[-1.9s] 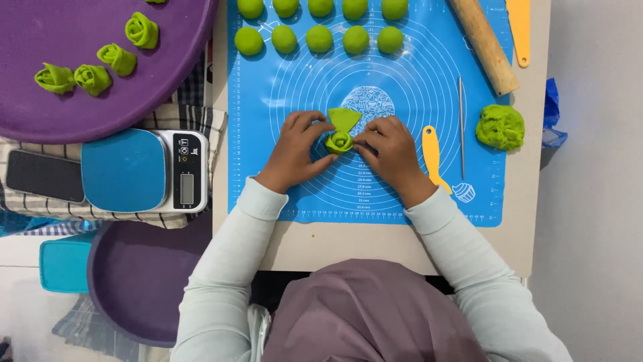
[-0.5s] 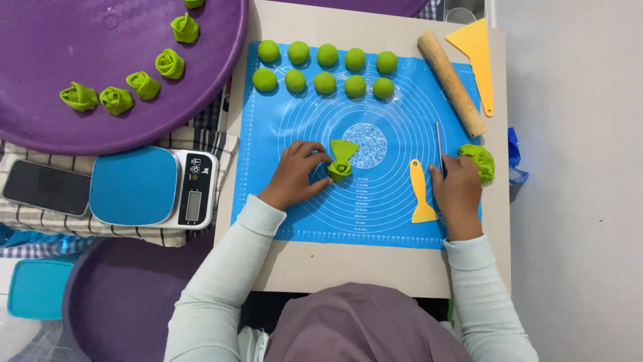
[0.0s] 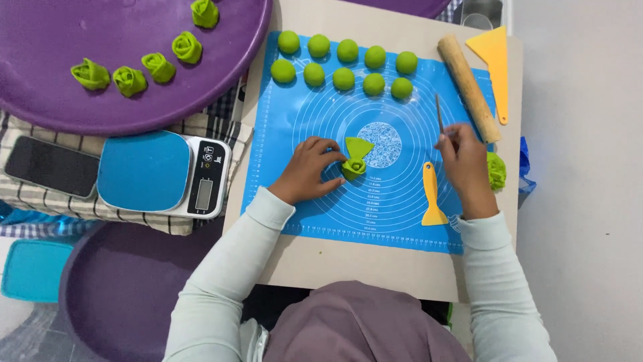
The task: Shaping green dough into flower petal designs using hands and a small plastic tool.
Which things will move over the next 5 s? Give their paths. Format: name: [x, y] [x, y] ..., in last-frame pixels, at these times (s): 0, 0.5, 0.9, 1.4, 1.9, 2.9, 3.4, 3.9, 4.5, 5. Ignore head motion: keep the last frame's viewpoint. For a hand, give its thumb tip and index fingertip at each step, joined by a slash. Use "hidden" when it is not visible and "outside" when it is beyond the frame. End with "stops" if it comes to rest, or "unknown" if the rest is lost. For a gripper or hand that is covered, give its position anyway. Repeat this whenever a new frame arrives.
thin metal rod: [441, 126] [413, 104] [417, 99] [377, 104] [375, 111] [372, 117] [436, 118] [418, 187] [412, 196] [406, 203]
left hand: [343, 179]/[344, 162] [346, 177]/[348, 159] [346, 176]/[349, 158] [345, 177]/[346, 160] [343, 180]/[345, 155] [347, 181]/[346, 160] [347, 181]/[348, 159] [352, 182]/[350, 161] [350, 199]/[351, 160] [349, 201]/[348, 159]
right hand: [442, 136]/[443, 131] [397, 102]/[391, 96] [396, 102]/[389, 103] [358, 123]/[359, 120] [353, 128]/[358, 125] [350, 135]/[354, 140] [393, 126]/[403, 131] [379, 179]/[390, 184] [374, 188]/[383, 194] [369, 191]/[374, 199]

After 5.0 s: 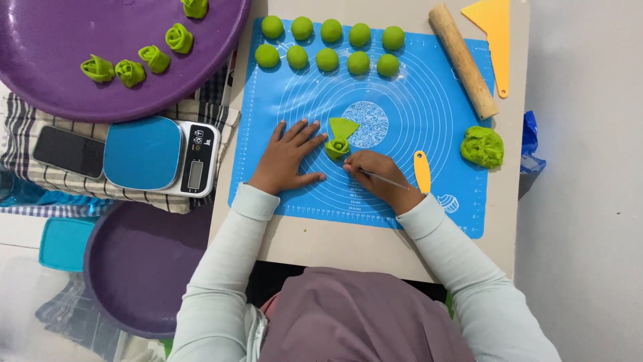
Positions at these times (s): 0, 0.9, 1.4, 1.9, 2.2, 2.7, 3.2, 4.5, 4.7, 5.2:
thin metal rod: [379, 177] [379, 183] [379, 183] [379, 179] [393, 151] [376, 91] [367, 103] [356, 115] [357, 113] [358, 123]
small yellow plastic spatula: [423, 176] [423, 176] [423, 176] [423, 176] [423, 176] [424, 206] [437, 179] stops
left hand: [327, 178]/[327, 136] [326, 178]/[326, 136] [325, 177]/[325, 137] [325, 176]/[324, 136] [329, 169]/[325, 140] [319, 107]/[317, 73] [328, 117]/[334, 110] [340, 145]/[323, 123] [340, 145]/[323, 119] [345, 157]/[324, 126]
right hand: [344, 166]/[349, 174] [343, 168]/[350, 176] [344, 166]/[352, 174] [346, 162]/[354, 170] [364, 147]/[369, 145] [374, 94]/[374, 102] [355, 100]/[353, 105] [366, 135]/[355, 113] [366, 131]/[355, 108] [366, 149]/[358, 124]

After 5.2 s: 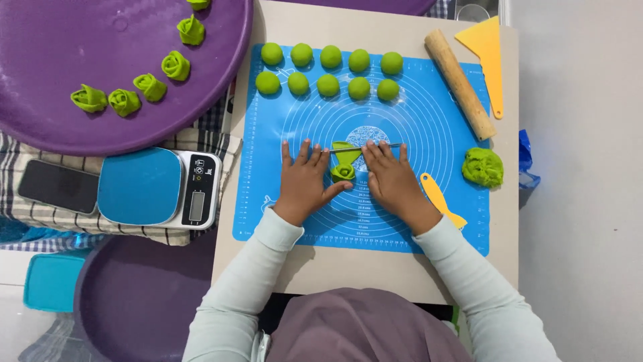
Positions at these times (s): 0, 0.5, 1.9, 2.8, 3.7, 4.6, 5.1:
thin metal rod: [362, 149] [361, 154] [364, 156] [355, 143] [361, 130] stops
left hand: [352, 185]/[327, 153] [350, 179]/[328, 149] [350, 185]/[335, 136] [343, 177]/[328, 123] [336, 145]/[333, 140] [340, 151]/[342, 145] [336, 157]/[340, 157]
right hand: [370, 174]/[361, 149] [372, 155]/[373, 150] [367, 166]/[365, 139] [361, 130]/[373, 103] [354, 144]/[353, 135] [351, 146]/[351, 146] [348, 157]/[343, 152]

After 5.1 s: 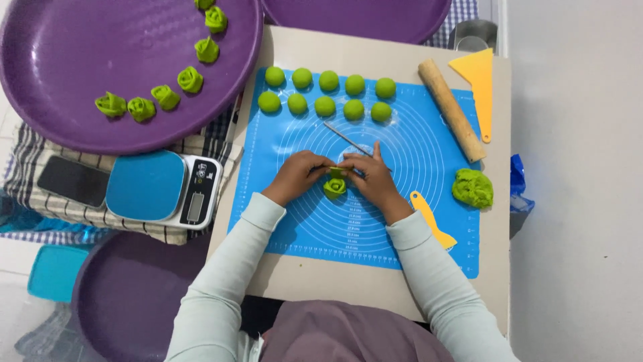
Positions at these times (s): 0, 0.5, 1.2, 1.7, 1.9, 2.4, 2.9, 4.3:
left hand: [330, 168]/[334, 169] [324, 172]/[332, 169] [320, 178]/[331, 167] [328, 175]/[335, 164] stops
right hand: [342, 170]/[337, 165] [341, 172]/[334, 163] [346, 174]/[340, 167] [349, 184]/[346, 180] [348, 183]/[348, 183] [346, 193]/[345, 190] [343, 195]/[343, 192] [342, 207]/[338, 198]

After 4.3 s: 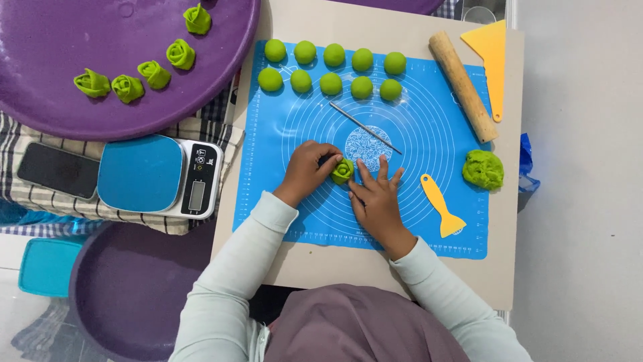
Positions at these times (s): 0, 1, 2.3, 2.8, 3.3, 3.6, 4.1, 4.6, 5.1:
thin metal rod: [366, 128] [366, 128] [366, 128] [366, 128] [366, 128] [366, 128] [366, 128] [364, 128] [364, 113]
left hand: [340, 156]/[341, 154] [333, 159]/[334, 161] [331, 164]/[331, 165] [325, 177]/[329, 175] stops
right hand: [351, 191]/[346, 182] [354, 188]/[350, 178] [353, 188]/[352, 178] [355, 189]/[353, 180] [346, 169]/[347, 164] [348, 162]/[348, 163] [336, 154]/[339, 152] [361, 133]/[367, 126] [360, 109]/[363, 114]

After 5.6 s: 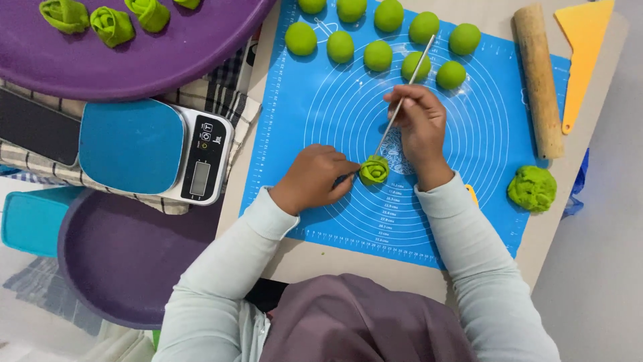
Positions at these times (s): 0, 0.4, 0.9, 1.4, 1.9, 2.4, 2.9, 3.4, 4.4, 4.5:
thin metal rod: [404, 96] [393, 121] [379, 126] [377, 132] [366, 143] [363, 147] [371, 140] [376, 122] [388, 109] [387, 110]
left hand: [352, 174]/[357, 171] [352, 174]/[356, 170] [352, 173]/[355, 166] [355, 173]/[355, 166] [355, 172]/[355, 170] [353, 173]/[354, 172] [359, 172]/[356, 173] [363, 178]/[361, 176] [368, 179]/[368, 166] [368, 179]/[368, 166]
right hand: [406, 100]/[398, 89] [385, 117]/[377, 132] [367, 133]/[363, 150] [367, 137]/[358, 150] [355, 153]/[368, 163] [353, 154]/[371, 166] [361, 144]/[369, 159] [368, 128]/[365, 146] [381, 115]/[373, 139] [382, 116]/[373, 138]

